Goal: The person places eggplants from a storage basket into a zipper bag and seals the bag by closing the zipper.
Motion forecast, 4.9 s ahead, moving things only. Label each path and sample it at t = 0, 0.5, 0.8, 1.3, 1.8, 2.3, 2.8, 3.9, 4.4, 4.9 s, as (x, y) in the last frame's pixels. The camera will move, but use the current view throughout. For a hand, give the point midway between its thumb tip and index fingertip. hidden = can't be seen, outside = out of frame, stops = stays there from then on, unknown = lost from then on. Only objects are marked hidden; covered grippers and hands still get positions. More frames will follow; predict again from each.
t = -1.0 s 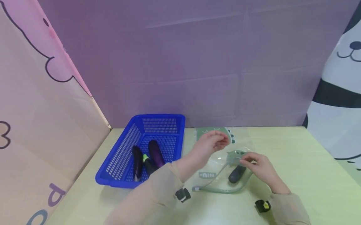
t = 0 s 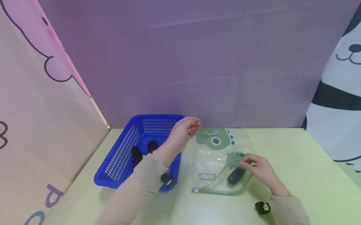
large purple eggplant with pale stem: (153, 147) (153, 147) (153, 147) (153, 147) (153, 147) (153, 147) (153, 147) (153, 147) (162, 162) (163, 161)
left hand: (199, 121) (184, 120) (178, 120) (172, 122) (167, 123) (160, 125) (160, 132) (161, 140) (163, 146) (167, 150)

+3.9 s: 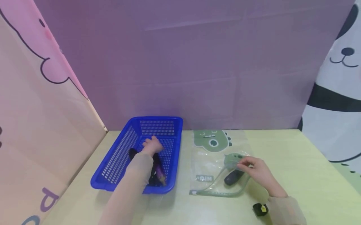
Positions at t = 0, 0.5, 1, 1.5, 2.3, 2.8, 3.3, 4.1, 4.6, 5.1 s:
large purple eggplant with pale stem: (157, 164) (160, 164) (161, 163) (164, 163) (164, 163) (163, 160) (164, 157) (164, 148) (166, 140) (169, 136)
left hand: (159, 142) (161, 148) (164, 152) (168, 155) (167, 156) (166, 152) (167, 149) (167, 140) (166, 133) (170, 129)

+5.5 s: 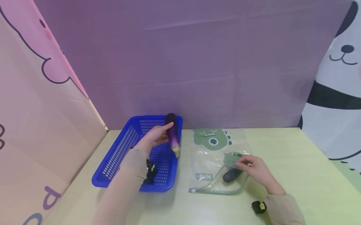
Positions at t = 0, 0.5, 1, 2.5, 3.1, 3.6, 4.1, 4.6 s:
large purple eggplant with pale stem: (173, 134) (183, 135) (190, 138) (209, 158) (212, 170) (215, 174) (214, 178) (213, 182)
left hand: (174, 127) (184, 128) (192, 129) (214, 150) (218, 161) (221, 167) (222, 171) (220, 175)

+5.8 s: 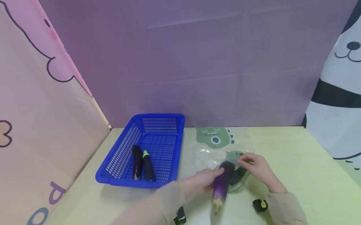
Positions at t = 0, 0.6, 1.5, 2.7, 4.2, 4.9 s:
large purple eggplant with pale stem: (222, 182) (224, 179) (227, 177) (230, 170) hidden (234, 161)
left hand: (225, 173) (224, 166) (227, 169) (230, 163) unknown

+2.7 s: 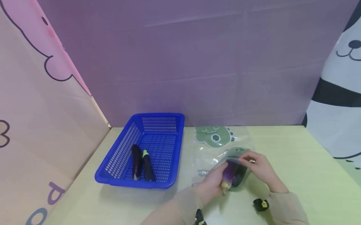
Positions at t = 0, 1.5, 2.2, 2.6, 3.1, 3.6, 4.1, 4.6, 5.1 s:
large purple eggplant with pale stem: (230, 170) hidden (234, 160) (234, 159) (234, 158) (234, 158) (232, 159) stops

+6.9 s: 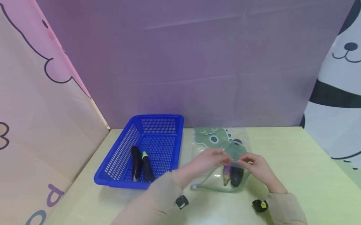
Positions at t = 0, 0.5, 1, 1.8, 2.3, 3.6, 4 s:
left hand: (231, 158) (224, 148) (214, 139) (191, 126) (177, 124) (157, 133) (150, 140)

